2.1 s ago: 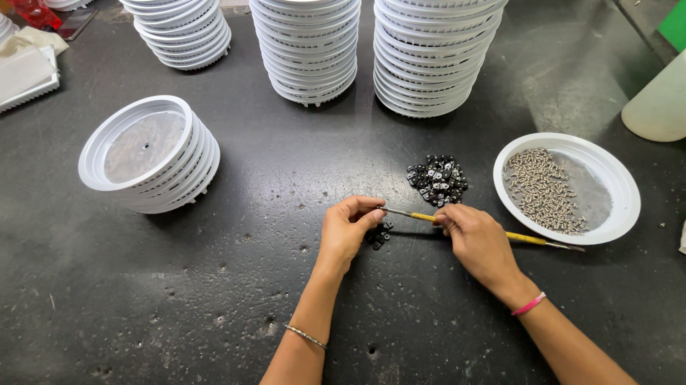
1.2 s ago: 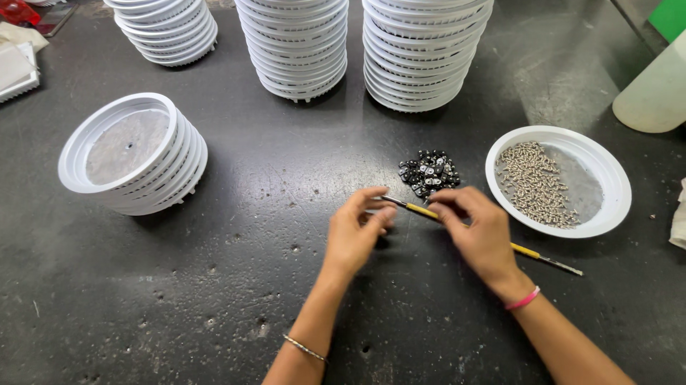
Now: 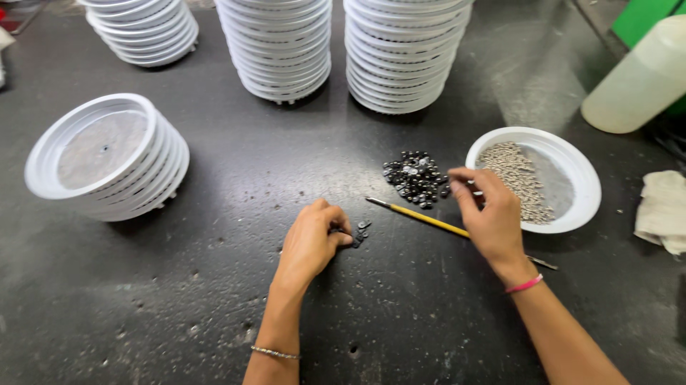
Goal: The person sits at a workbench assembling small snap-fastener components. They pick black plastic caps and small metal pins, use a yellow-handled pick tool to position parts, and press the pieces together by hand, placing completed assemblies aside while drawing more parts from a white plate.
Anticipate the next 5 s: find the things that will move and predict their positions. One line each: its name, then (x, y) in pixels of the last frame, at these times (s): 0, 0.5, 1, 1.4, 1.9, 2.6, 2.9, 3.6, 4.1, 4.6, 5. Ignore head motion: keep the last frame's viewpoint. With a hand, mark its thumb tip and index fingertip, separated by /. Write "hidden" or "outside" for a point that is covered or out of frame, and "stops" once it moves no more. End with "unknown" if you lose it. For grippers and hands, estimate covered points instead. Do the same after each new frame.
small black plastic cap: (349, 234) (354, 212) (369, 206) (396, 217) (402, 222) (403, 226) (404, 228) (408, 223) (385, 209) (378, 202) (376, 199)
left hand: (348, 238)/(343, 227) (355, 215)/(351, 206) (366, 212)/(368, 200) (390, 221)/(389, 216) (394, 229)/(395, 219) (396, 232)/(399, 222) (397, 233)/(401, 224) (400, 226)/(403, 219) (375, 206)/(376, 204) (376, 204)/(386, 194) (373, 201)/(382, 193)
right hand: (456, 185)/(457, 174) (503, 186)/(507, 180) (492, 175)/(496, 164) (406, 228)/(415, 207) (406, 225)/(420, 207) (409, 226)/(410, 216) (410, 226)/(411, 222) (412, 225)/(415, 216) (546, 185)/(545, 175) (541, 181)/(546, 179) (517, 162)/(521, 159)

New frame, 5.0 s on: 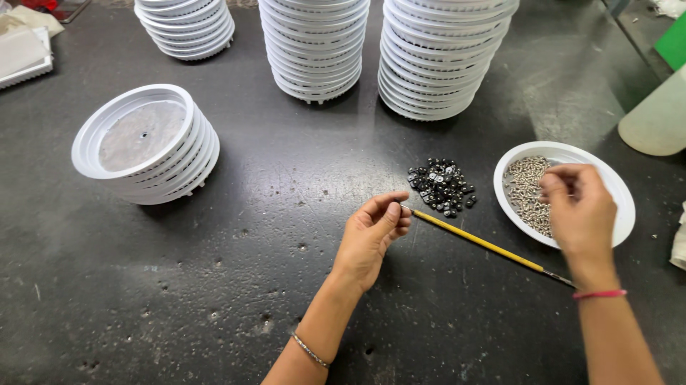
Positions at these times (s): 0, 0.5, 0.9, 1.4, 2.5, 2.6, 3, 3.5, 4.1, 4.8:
small black plastic cap: (398, 203) (404, 214) (408, 215) (426, 221) (431, 229) (432, 230) (432, 229) (383, 198) (369, 196) (375, 201)
left hand: (395, 205)/(404, 198) (404, 218)/(406, 216) (409, 218)/(408, 218) (421, 226)/(424, 222) (424, 235)/(425, 228) (425, 236)/(426, 228) (428, 236)/(427, 231) (383, 205)/(383, 190) (368, 200)/(373, 191) (372, 205)/(377, 196)
right hand: (546, 177)/(549, 175) (443, 222)/(439, 215) (436, 226)/(436, 220) (439, 226)/(438, 220) (443, 229)/(432, 222) (444, 230)/(433, 223) (442, 229)/(432, 224) (450, 230)/(453, 225) (432, 223)/(431, 213) (426, 228)/(429, 215)

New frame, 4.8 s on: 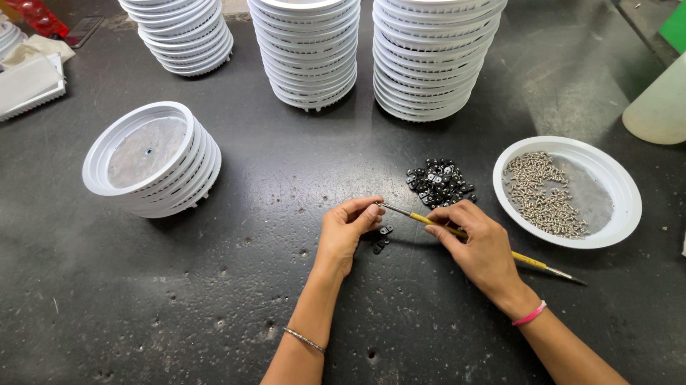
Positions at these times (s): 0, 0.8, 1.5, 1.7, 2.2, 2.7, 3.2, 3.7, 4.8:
right hand: (429, 229)/(432, 216) (435, 228)/(435, 224) (430, 230)/(439, 220) (438, 222)/(439, 224) stops

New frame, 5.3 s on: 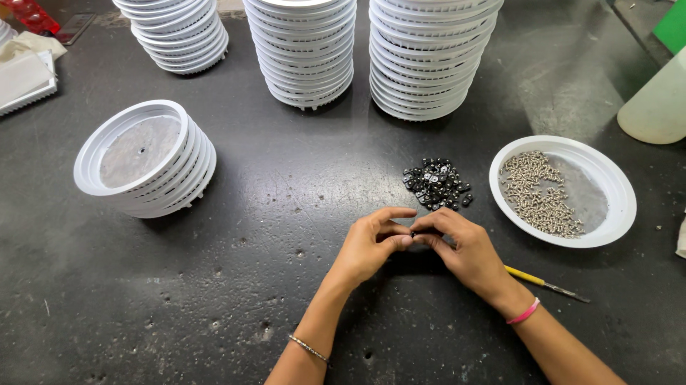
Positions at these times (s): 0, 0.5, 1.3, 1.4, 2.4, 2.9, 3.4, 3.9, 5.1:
small black plastic cap: hidden hidden (387, 230) (388, 230) (406, 220) (421, 228) (423, 230) (426, 234) (407, 211)
left hand: (408, 240)/(414, 213) (373, 212)/(373, 205) (386, 234)/(386, 224) (385, 234)/(387, 224) (399, 224)/(402, 217) (416, 233)/(415, 230) (418, 237)/(417, 229) (420, 239)/(421, 231) (404, 216)/(409, 206)
right hand: (422, 238)/(418, 226) (458, 201)/(458, 187) (575, 169)/(580, 160) (561, 178)/(571, 167) (465, 205)/(467, 199) (430, 230)/(432, 225) (430, 230)/(431, 225) (435, 232)/(432, 226) (527, 190)/(529, 183)

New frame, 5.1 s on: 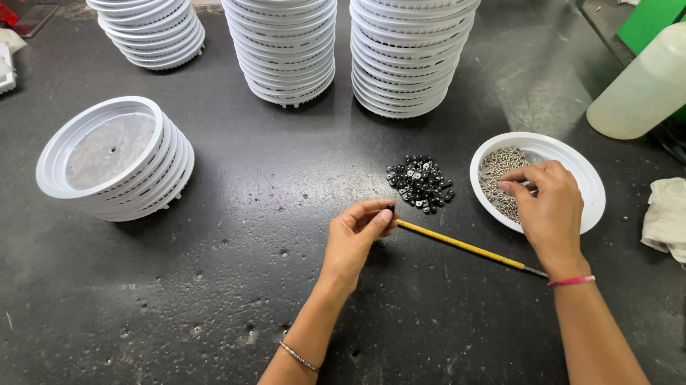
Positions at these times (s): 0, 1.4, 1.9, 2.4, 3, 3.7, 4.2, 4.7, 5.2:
small black plastic cap: (390, 209) (409, 225) (410, 230) (401, 225) (402, 223) (349, 196) (354, 198) (355, 201) (359, 204)
left hand: (387, 213)/(392, 203) (403, 230)/(403, 227) (406, 236)/(405, 231) (391, 218)/(398, 216) (400, 226)/(406, 215) (347, 198)/(352, 189) (352, 201)/(357, 195) (354, 202)/(360, 197) (357, 205)/(362, 201)
right hand: (504, 186)/(506, 179) (415, 228)/(418, 222) (422, 232)/(417, 227) (416, 226)/(416, 218) (411, 226)/(407, 222) (417, 219)/(425, 214) (406, 224)/(409, 213) (409, 226)/(411, 214) (412, 225)/(414, 216)

